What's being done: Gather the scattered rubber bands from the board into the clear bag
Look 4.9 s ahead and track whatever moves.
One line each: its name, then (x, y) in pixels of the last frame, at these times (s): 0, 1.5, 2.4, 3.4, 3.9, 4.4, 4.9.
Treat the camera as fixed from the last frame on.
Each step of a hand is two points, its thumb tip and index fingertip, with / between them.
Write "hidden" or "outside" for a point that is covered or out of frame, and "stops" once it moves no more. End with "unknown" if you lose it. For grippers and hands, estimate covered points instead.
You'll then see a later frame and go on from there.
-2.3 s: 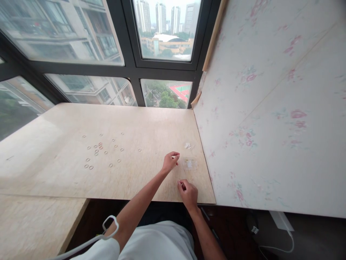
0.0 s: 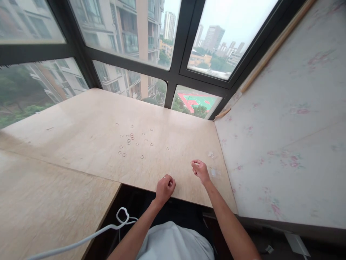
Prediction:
yellow rubber band: (145, 140) (145, 140) (146, 141) (196, 156) (213, 165) hidden hidden
left hand: (173, 180)/(172, 184) (157, 157)/(155, 157) (145, 142)/(147, 141) (199, 155)/(197, 155) (214, 164)/(215, 165) (200, 164)/(202, 164) (180, 171)/(182, 171)
right hand: (191, 162)/(192, 164) (202, 184)/(200, 184) (203, 183)/(200, 183) (205, 182)/(201, 182) (205, 182)/(201, 181) (205, 182)/(201, 182) (201, 181)/(199, 182)

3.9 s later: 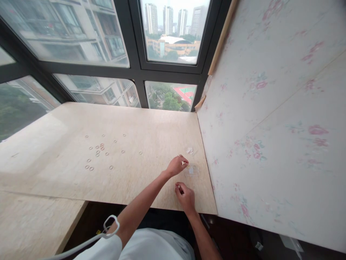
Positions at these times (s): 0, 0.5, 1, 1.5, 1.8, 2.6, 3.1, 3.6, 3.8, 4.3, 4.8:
red rubber band: (102, 145) (102, 145) (102, 145) (102, 145) (102, 145) (108, 147) (121, 151) (173, 163) (186, 166) (191, 164) hidden
left hand: (187, 164)/(189, 165) (173, 166)/(175, 166) (148, 179)/(151, 178) (146, 187)/(151, 184) (144, 188)/(148, 185) (144, 187)/(148, 184) (145, 187)/(149, 184) (145, 183)/(150, 183) stops
right hand: (177, 186)/(175, 185) (177, 186)/(175, 186) (171, 186)/(173, 186) (127, 161)/(130, 161) (104, 151)/(104, 150) (106, 150)/(110, 148) (119, 153)/(121, 152) (171, 161)/(175, 163) (185, 164)/(188, 167) (191, 163)/(192, 165) (171, 182)/(171, 182)

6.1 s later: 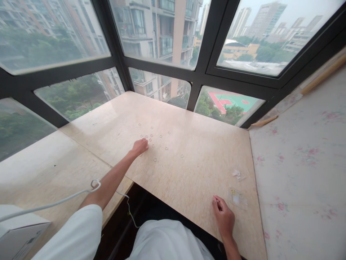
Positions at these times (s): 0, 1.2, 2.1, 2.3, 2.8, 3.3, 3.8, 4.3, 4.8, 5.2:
yellow-green rubber band: (147, 147) (236, 190) (232, 189) (234, 189) (235, 188) (234, 187) (239, 186) (234, 190) stops
left hand: (147, 146)/(147, 147) (241, 190)/(239, 187) (235, 191)/(235, 193) (235, 191)/(234, 192) (235, 190)/(233, 190) (235, 190)/(233, 190) (245, 189)/(244, 191) (242, 187)/(241, 189) (203, 182)/(202, 183) (178, 182)/(176, 185)
right hand: (215, 199)/(214, 198) (220, 199)/(215, 197) (220, 200)/(215, 197) (221, 200)/(215, 198) (221, 201)/(215, 197) (220, 200)/(215, 198) (220, 200)/(215, 198) (220, 200)/(216, 197) (219, 201)/(214, 199) (207, 192)/(204, 191)

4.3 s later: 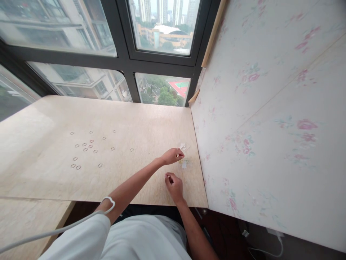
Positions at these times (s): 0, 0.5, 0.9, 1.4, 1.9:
left hand: (182, 157)/(183, 159) (150, 168)/(149, 169) (126, 179)/(124, 182) (121, 185)/(115, 188) (121, 182)/(115, 186)
right hand: (167, 176)/(165, 175) (165, 177)/(164, 177) (153, 175)/(155, 175) (108, 151)/(109, 153) (103, 143)/(103, 142)

